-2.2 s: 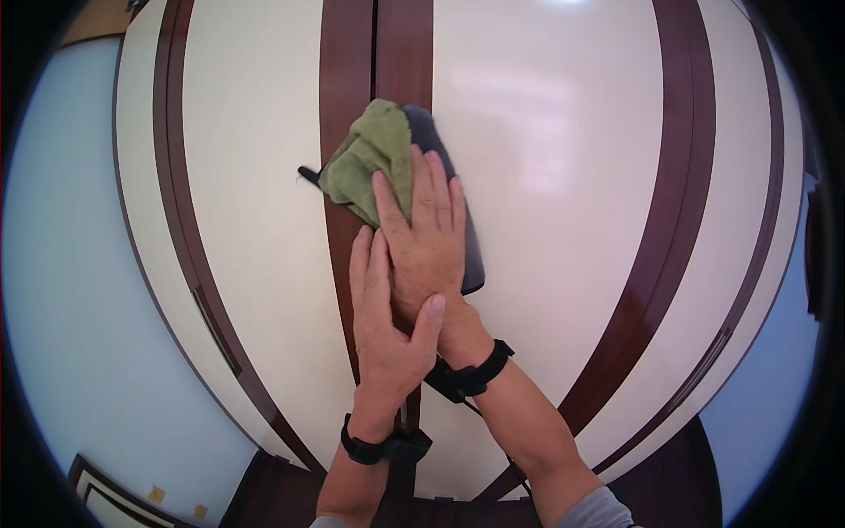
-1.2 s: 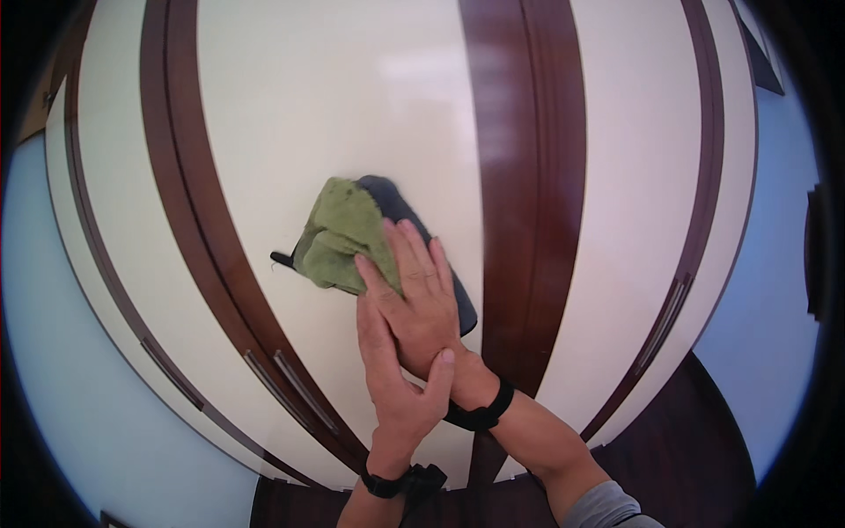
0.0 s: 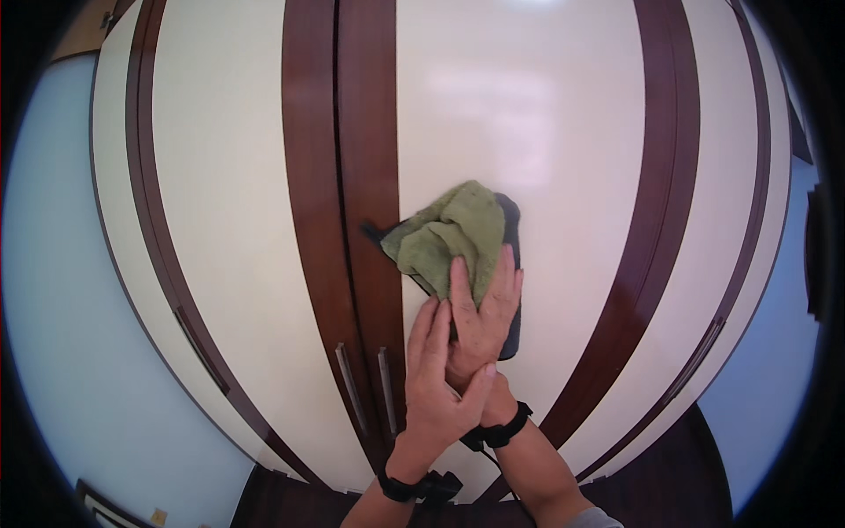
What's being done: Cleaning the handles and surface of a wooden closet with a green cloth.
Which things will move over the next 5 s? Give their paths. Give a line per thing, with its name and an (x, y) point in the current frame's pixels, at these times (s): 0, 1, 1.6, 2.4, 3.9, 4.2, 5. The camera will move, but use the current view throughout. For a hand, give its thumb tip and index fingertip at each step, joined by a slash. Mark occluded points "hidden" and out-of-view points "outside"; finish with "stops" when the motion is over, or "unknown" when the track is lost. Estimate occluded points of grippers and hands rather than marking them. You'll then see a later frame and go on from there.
green and grey cleaning cloth: (458, 247) (471, 289) (454, 323) (464, 327) (571, 339) (577, 359) (582, 344)
left hand: (483, 366)/(441, 305) (543, 402)/(457, 342) (489, 404)/(449, 353) (501, 400)/(460, 355) (594, 399)/(565, 363) (592, 417)/(570, 381) (610, 398)/(570, 369)
right hand: (441, 302)/(453, 258) (474, 360)/(468, 321) (451, 370)/(458, 343) (468, 367)/(467, 346) (566, 379)/(575, 359) (571, 391)/(581, 375) (581, 390)/(586, 365)

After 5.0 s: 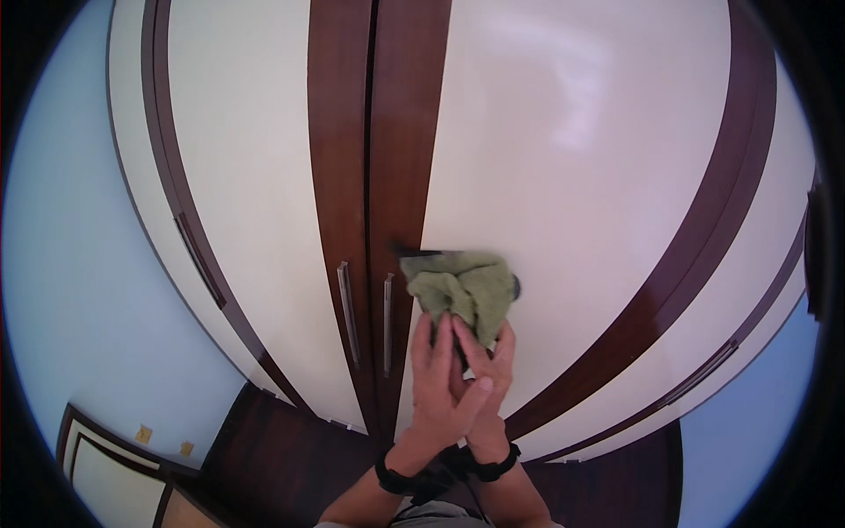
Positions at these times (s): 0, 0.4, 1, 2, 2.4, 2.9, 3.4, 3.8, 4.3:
green and grey cleaning cloth: (462, 290) (505, 296) (558, 330) (543, 341) (517, 329) (522, 354) (518, 347) (560, 362) (529, 362)
left hand: (487, 377)/(441, 318) (532, 388)/(483, 328) (564, 408)/(532, 350) (541, 410)/(522, 360) (532, 398)/(500, 349) (524, 403)/(498, 365) (510, 400)/(499, 362) (554, 413)/(544, 376) (531, 412)/(509, 373)
right hand: (452, 350)/(456, 319) (494, 367)/(507, 330) (542, 379)/(559, 355) (525, 384)/(544, 364) (513, 385)/(529, 354) (527, 407)/(535, 373) (522, 393)/(531, 374) (564, 398)/(568, 381) (536, 400)/(536, 377)

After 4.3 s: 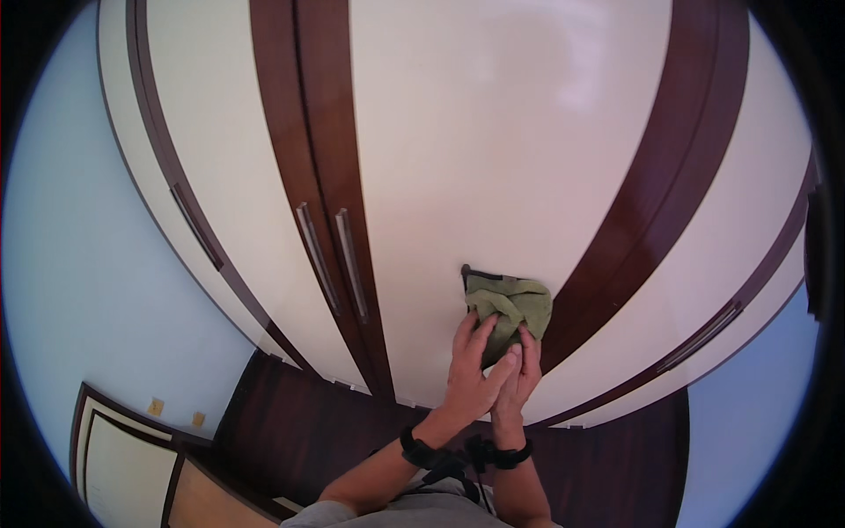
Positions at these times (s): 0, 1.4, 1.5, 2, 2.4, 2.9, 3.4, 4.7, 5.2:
green and grey cleaning cloth: (508, 309) (496, 315) (505, 319) (495, 334) (401, 312) (368, 311) (354, 329) (442, 355) (471, 363)
left hand: (509, 355)/(490, 318) (487, 348)/(476, 325) (500, 355)/(489, 329) (490, 362)/(479, 336) (406, 337)/(390, 318) (367, 332)/(354, 316) (353, 343)/(347, 333) (448, 368)/(445, 360) (472, 378)/(467, 367)
right hand: (515, 345)/(516, 325) (511, 349)/(501, 337) (524, 351)/(513, 339) (517, 355)/(501, 347) (412, 335)/(406, 328) (378, 331)/(372, 326) (360, 347)/(359, 345) (451, 377)/(450, 367) (477, 381)/(476, 381)

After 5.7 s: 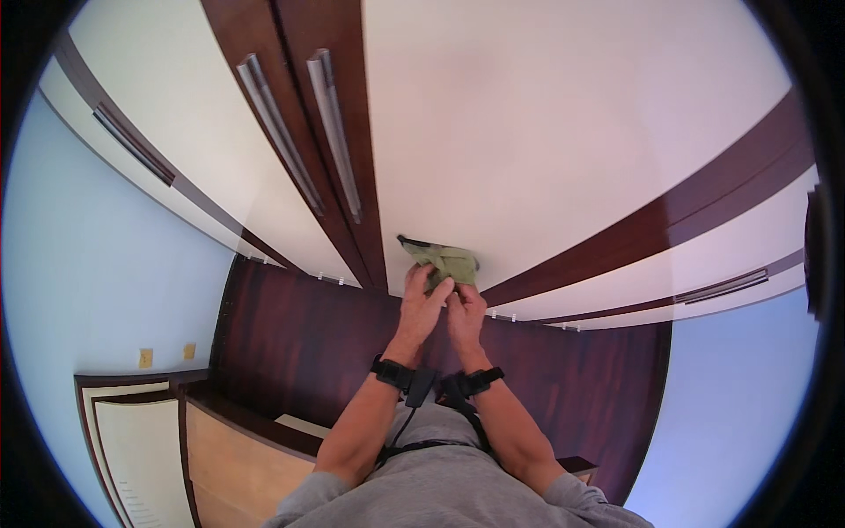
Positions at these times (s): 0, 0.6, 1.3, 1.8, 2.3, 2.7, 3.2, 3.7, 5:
green and grey cleaning cloth: (444, 263) (362, 248) (494, 263) (545, 275) (436, 238) (389, 224) (513, 243) (588, 256) (403, 184)
left hand: (448, 281)/(433, 265) (359, 257)/(364, 250) (499, 277)/(487, 270) (555, 302)/(537, 277) (440, 258)/(421, 244) (380, 245)/(366, 228) (508, 272)/(495, 250) (588, 295)/(573, 262) (397, 223)/(382, 192)
right hand: (451, 290)/(449, 279) (371, 284)/(366, 256) (503, 291)/(501, 280) (548, 291)/(550, 279) (448, 266)/(448, 250) (397, 257)/(393, 242) (518, 272)/(525, 260) (588, 281)/(589, 275) (414, 237)/(415, 210)

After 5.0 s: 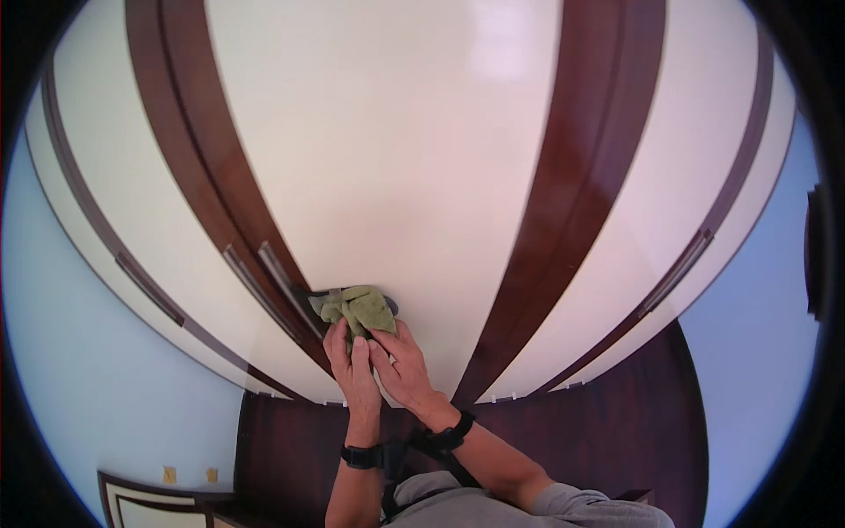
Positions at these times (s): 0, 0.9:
green and grey cleaning cloth: (357, 309) (529, 288)
left hand: (358, 338)/(345, 317) (540, 332)/(519, 297)
right hand: (372, 345)/(369, 325) (537, 316)/(539, 305)

